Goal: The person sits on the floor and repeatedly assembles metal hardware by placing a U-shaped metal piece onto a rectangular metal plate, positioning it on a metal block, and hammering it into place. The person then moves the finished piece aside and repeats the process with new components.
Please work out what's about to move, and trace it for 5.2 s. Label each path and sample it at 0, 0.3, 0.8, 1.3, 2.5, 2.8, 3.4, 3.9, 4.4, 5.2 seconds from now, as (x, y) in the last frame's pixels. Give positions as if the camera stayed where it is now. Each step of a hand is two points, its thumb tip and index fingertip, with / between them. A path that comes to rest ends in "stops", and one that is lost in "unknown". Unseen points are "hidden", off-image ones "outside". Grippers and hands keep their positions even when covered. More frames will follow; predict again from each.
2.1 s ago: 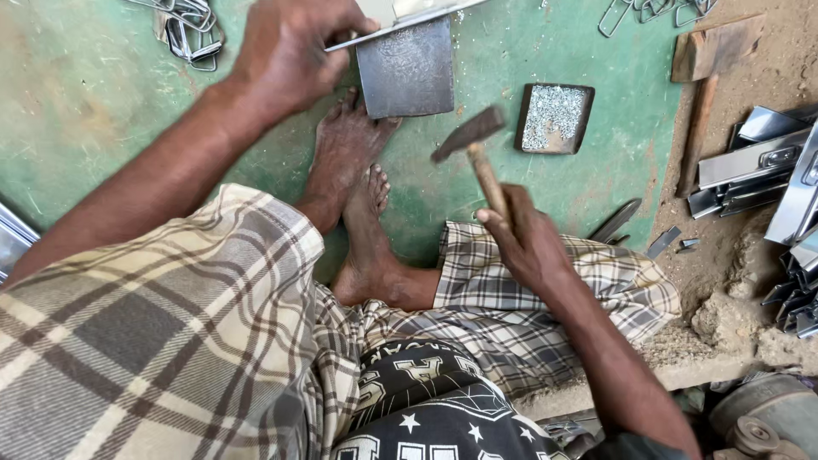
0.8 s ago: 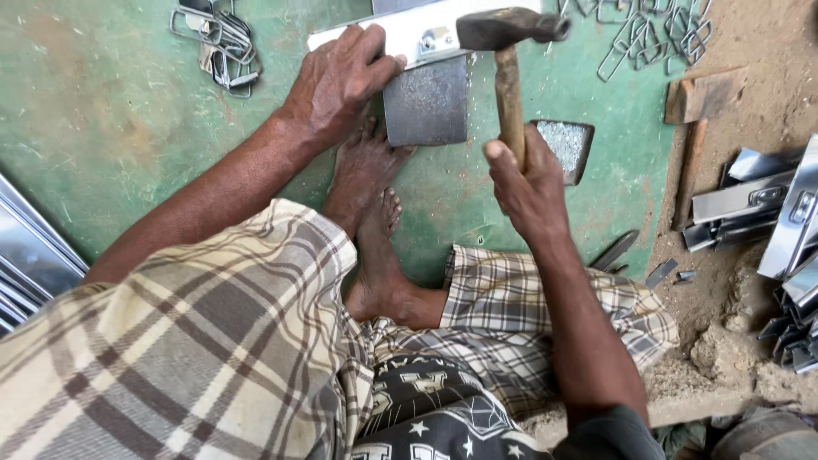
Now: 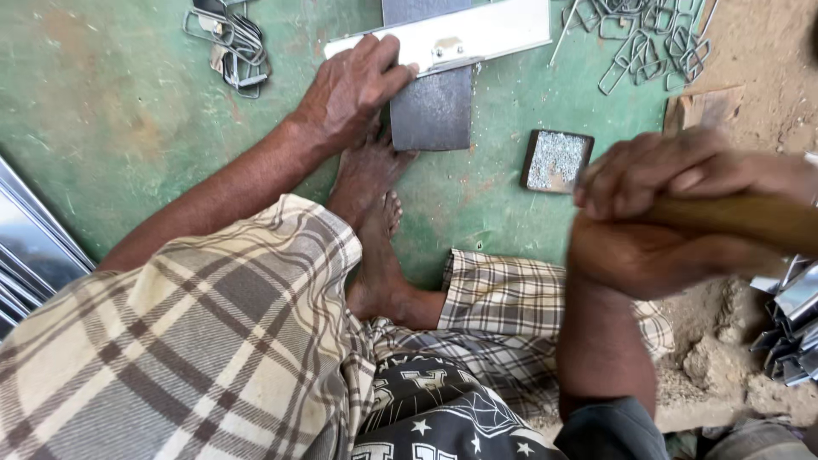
small hammer with wooden handle: (754, 217) (511, 102) (494, 157) (490, 163) stops
shiny metal plate with wire handle: (438, 43) (440, 45) (455, 56) (561, 84) (577, 102) (590, 109) (626, 117) (664, 125) (715, 234) hidden
shiny rectangular metal plate: hidden hidden hidden outside outside outside outside outside (397, 8) (394, 39)
stack of shiny metal plates: (33, 249) (33, 249) (33, 249) (33, 249) (99, 179) (132, 169) (121, 105) stops
left hand: (389, 81)/(408, 60) (391, 86)/(411, 62) (407, 88)/(423, 83) (444, 144)/(465, 116) (182, 172)/(108, 165) (128, 166)/(48, 149) (63, 272)/(9, 293) (14, 222)/outside (295, 38)/(332, 22) outside
right hand: (688, 214)/(631, 174) (506, 145)/(499, 161) (491, 187)/(509, 171) (540, 77)/(534, 65) (568, 139)/(577, 120) (578, 137)/(588, 122) (574, 142)/(580, 133) (651, 120)/(658, 108) (703, 253)/(714, 225) (647, 223)/(673, 198)

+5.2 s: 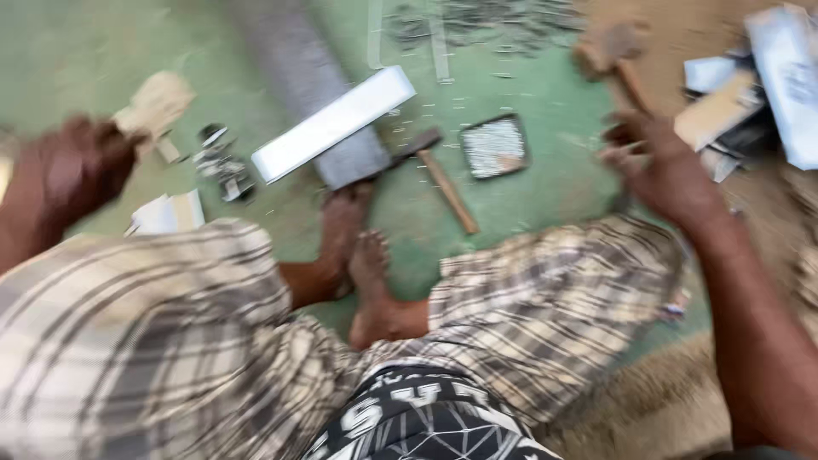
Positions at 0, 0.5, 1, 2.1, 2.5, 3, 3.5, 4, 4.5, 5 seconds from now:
small hammer with wooden handle: (441, 181) (441, 181) (441, 181) (441, 181) (441, 181) (441, 181) (441, 181) (460, 180) (459, 129) (427, 133)
shiny rectangular metal plate: (334, 124) (361, 137) (361, 128) (353, 125) (353, 126) (355, 126) (359, 129) (352, 141) (343, 147) (380, 131)
left hand: (137, 159)/(147, 137) (180, 122)/(179, 100) unknown
right hand: (610, 155)/(622, 122) (365, 163)/(351, 150) (368, 146)/(357, 124) (378, 134)/(358, 122) (514, 172)/(525, 158) (497, 155)/(497, 153) (368, 130)/(373, 110) (467, 206)/(478, 197) (468, 175)/(476, 182) (448, 169)/(449, 187)

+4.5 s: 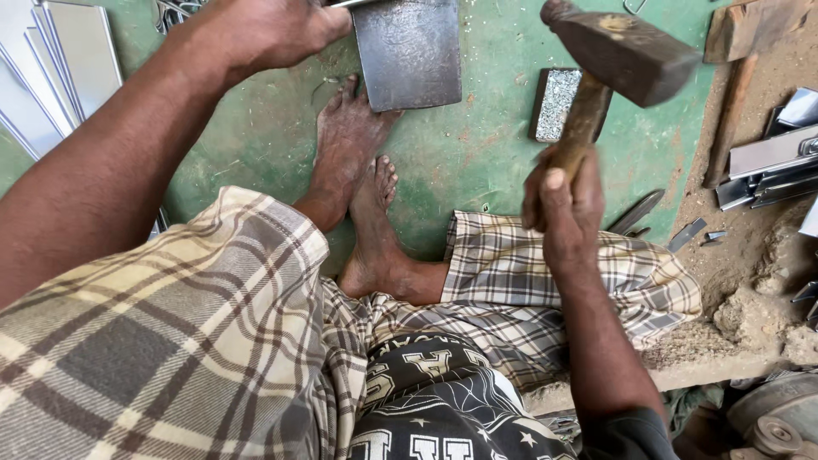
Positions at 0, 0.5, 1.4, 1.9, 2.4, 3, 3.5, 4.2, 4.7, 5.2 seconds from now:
small hammer with wooden handle: (585, 112) (530, 91) (598, 148) (508, 40) (457, 13) (477, 11) (494, 187) (499, 197) (499, 197) (495, 190)
shiny rectangular metal plate: (358, 3) (423, 8) outside outside outside outside outside outside outside outside
wire loop handle with bracket: hidden (418, 13) (419, 6) outside outside outside outside outside outside outside
left hand: (344, 27)/(338, 14) (340, 16)/(382, 7) (354, 25)/(387, 3) (353, 9)/outside (354, 8)/outside (356, 10)/outside (348, 7)/outside (334, 18)/(358, 14) (341, 11)/(334, 10) (345, 26)/(372, 6)
right hand: (556, 170)/(546, 163) (534, 148)/(508, 153) (536, 163)/(508, 129) (495, 92)/(511, 106) (495, 64)/(494, 86) (491, 64)/(496, 83) (507, 213)/(524, 208) (578, 106)/(579, 98) (427, 10)/outside (484, 186)/(500, 180)

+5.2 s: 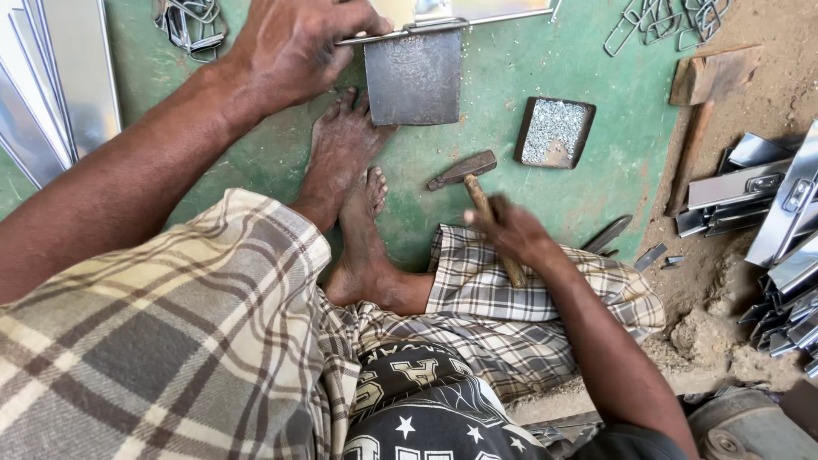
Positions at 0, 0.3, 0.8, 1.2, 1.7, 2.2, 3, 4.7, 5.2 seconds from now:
small hammer with wooden handle: (483, 208) (513, 171) (506, 83) (468, 65) (648, 88) (593, 64) (509, 142) (486, 139) (486, 139)
shiny rectangular metal plate: (428, 14) (430, 14) (412, 3) (412, 2) outside outside (425, 0) (607, 185) outside
wire loop handle with bracket: (435, 19) (436, 22) (438, 21) (429, 22) (440, 14) (440, 13) (444, 17) (623, 182) outside
left hand: (350, 41)/(380, 25) (350, 32)/(378, 28) (359, 42)/(377, 26) (358, 44)/(379, 25) (367, 55)/(391, 24) (368, 56)/(391, 24) (372, 59)/(398, 30) unknown
right hand: (470, 204)/(485, 199) (506, 205)/(520, 193) (514, 150)/(490, 153) (479, 124)/(472, 146) (589, 148)/(560, 146) (583, 142)/(549, 132) (505, 169)/(520, 175) (582, 214)/(598, 194) (817, 362)/outside

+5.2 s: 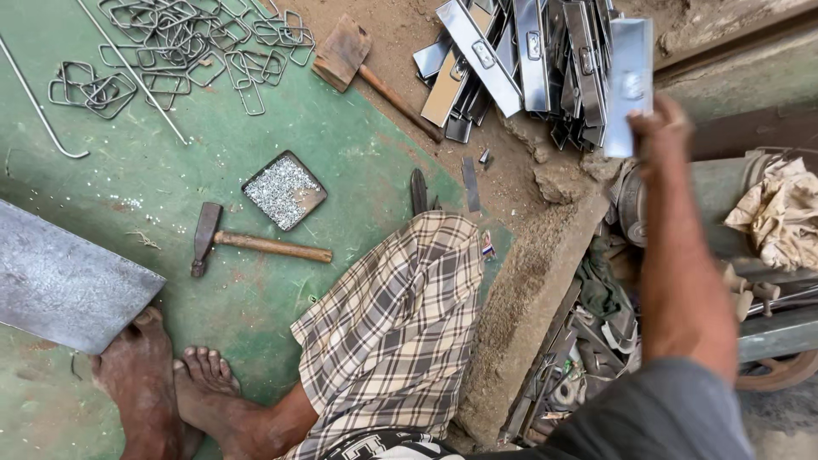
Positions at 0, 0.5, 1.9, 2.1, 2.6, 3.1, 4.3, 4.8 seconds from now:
shiny rectangular metal plate: (629, 87) (618, 122) (618, 122) (618, 122) (618, 122) (618, 122) hidden hidden
wire loop handle with bracket: (633, 87) (623, 116) (623, 116) (623, 116) (623, 116) (623, 116) hidden hidden
right hand: (634, 119)/(650, 101) (444, 181)/(438, 157) (350, 224)/(349, 198) (353, 224)/(353, 199) (352, 216)/(352, 191) (318, 256)/(309, 230) (277, 425)/(263, 408) (278, 422)/(289, 386)

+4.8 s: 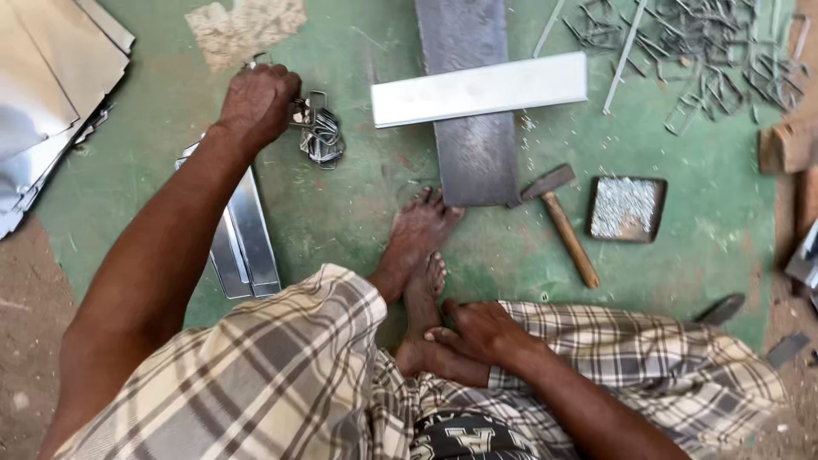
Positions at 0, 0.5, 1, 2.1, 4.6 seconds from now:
small hammer with wooden handle: (564, 226) (564, 226) (564, 226) (564, 226) (659, 209)
shiny rectangular metal plate: (479, 89) (479, 89) (478, 100) (472, 98) (484, 130)
wire loop handle with bracket: (302, 111) (486, 100) (480, 113) (479, 108) (489, 132)
left hand: (299, 103)/(298, 92) (474, 91)/(472, 65) unknown
right hand: (430, 334)/(451, 320) (509, 160)/(513, 118) (502, 126)/(494, 112) (600, 226)/(609, 216) (648, 289)/(640, 246)

